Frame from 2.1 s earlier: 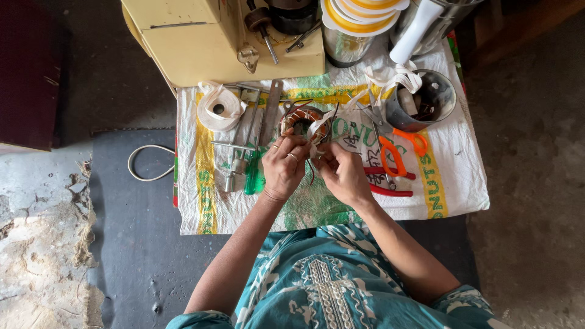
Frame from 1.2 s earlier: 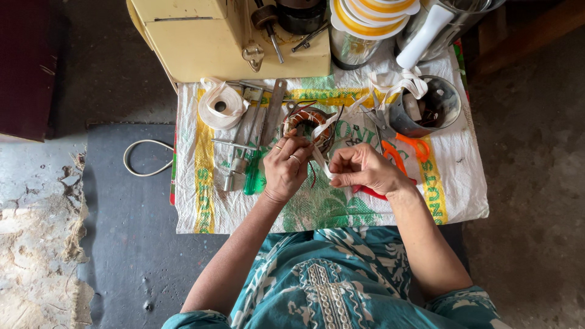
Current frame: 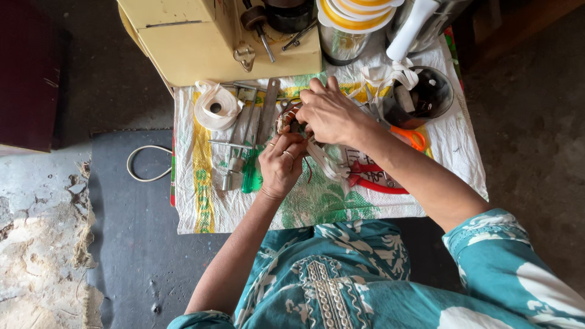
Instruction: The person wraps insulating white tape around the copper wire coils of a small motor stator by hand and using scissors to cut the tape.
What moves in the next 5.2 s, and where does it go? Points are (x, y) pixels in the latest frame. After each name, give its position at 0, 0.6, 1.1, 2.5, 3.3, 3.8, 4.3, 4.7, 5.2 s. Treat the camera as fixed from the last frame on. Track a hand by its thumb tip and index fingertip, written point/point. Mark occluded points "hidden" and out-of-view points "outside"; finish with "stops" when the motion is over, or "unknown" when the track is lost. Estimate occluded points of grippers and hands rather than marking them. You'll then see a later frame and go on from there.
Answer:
strip of white tape: (322, 159) (300, 115) (304, 120) (315, 147) (294, 118) (291, 98) (304, 117) (314, 84) (320, 87)
right hand: (318, 124)/(309, 125) (295, 94)/(300, 92) (335, 137)/(336, 137) (310, 124)/(302, 122) (283, 97)/(291, 92) (284, 74)/(289, 70) (301, 98)/(304, 92) (293, 127)/(315, 121) (306, 122)/(310, 116)

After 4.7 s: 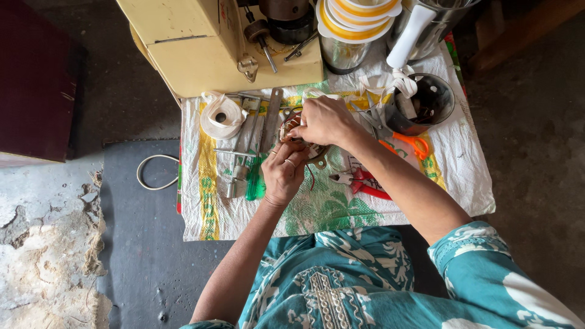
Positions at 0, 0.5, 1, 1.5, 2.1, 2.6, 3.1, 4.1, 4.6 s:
strip of white tape: (313, 94) (319, 97) (295, 123) (293, 127) (296, 128) (299, 125) (300, 124) (297, 124) (296, 122)
right hand: (293, 136)/(314, 130) (307, 130)/(310, 124) (300, 138)/(307, 135) (305, 144)/(300, 134) (307, 148)/(301, 135) (303, 142)/(306, 133) (302, 137)/(310, 134) (301, 138)/(305, 132) (299, 134)/(307, 129)

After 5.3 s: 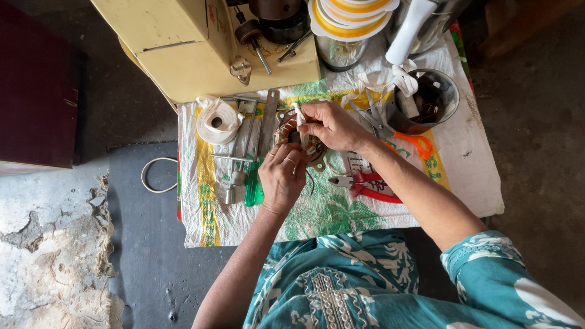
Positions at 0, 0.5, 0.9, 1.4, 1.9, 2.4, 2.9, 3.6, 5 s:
strip of white tape: (300, 119) (302, 121) (304, 123) (310, 119) (307, 121) (307, 120) (306, 121) (314, 129) (326, 137)
left hand: (306, 155)/(303, 157) (303, 164)/(293, 160) (309, 162)/(302, 146) (297, 154)/(297, 146) (306, 166)/(298, 154) stops
right hand: (298, 128)/(309, 126) (299, 137)/(300, 137) (299, 131)/(299, 136) (307, 131)/(310, 135) (302, 132)/(309, 140) (302, 131)/(303, 136) (302, 134)/(306, 140) (321, 152)/(321, 148) (319, 170)/(325, 167)

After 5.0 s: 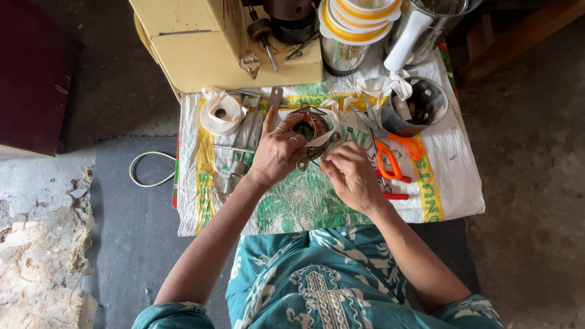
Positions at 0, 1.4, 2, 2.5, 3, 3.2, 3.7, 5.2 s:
strip of white tape: (327, 133) (319, 142) (316, 146) (332, 115) (327, 113) (323, 114) (326, 131) (325, 137)
right hand: (319, 164)/(324, 162) (313, 150)/(316, 145) (318, 153)/(321, 145) (318, 153)/(318, 151) (321, 152)/(320, 150) (327, 147)/(328, 150) (327, 156)/(321, 155) (321, 164)/(312, 155)

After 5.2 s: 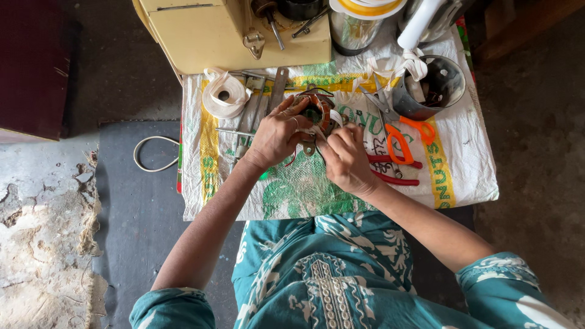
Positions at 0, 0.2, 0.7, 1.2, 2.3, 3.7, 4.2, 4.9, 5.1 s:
left hand: (305, 136)/(310, 124) (306, 133)/(312, 121) (306, 141)/(309, 131) (303, 148)/(314, 138) (301, 142)/(304, 138) (300, 131)/(306, 118) (317, 128)/(310, 123) (301, 144)/(308, 111) (305, 138)/(311, 117)
right hand: (328, 147)/(318, 138) (327, 149)/(317, 137) (329, 148)/(319, 137) (328, 146)/(315, 131) (323, 151)/(316, 141) (327, 155)/(318, 137) (322, 154)/(316, 133) (326, 152)/(319, 134) (325, 158)/(322, 151)

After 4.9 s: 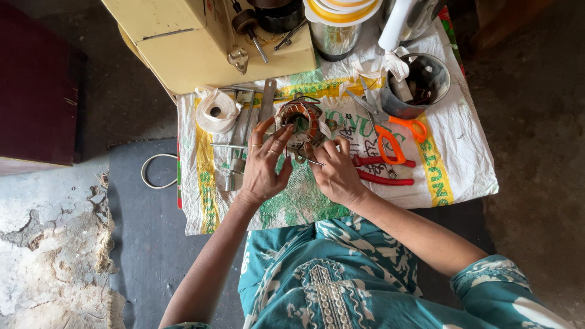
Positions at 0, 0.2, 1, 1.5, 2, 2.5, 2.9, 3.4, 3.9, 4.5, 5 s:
strip of white tape: (324, 131) (323, 133) (322, 134) (323, 137) (323, 140) (325, 140) (329, 140) (376, 149) (318, 157) (355, 142) (316, 194)
left hand: (288, 157)/(290, 125) (293, 150)/(296, 130) (295, 150)/(299, 133) stops
right hand: (315, 162)/(306, 145) (315, 168)/(311, 161) (318, 176)/(314, 171) (317, 175)/(313, 168) (314, 168)/(305, 158) (308, 168)/(303, 159) (332, 105)/(336, 96) (397, 135)/(389, 123) (313, 168)/(321, 160) (382, 128)/(390, 138) (325, 201)/(335, 193)

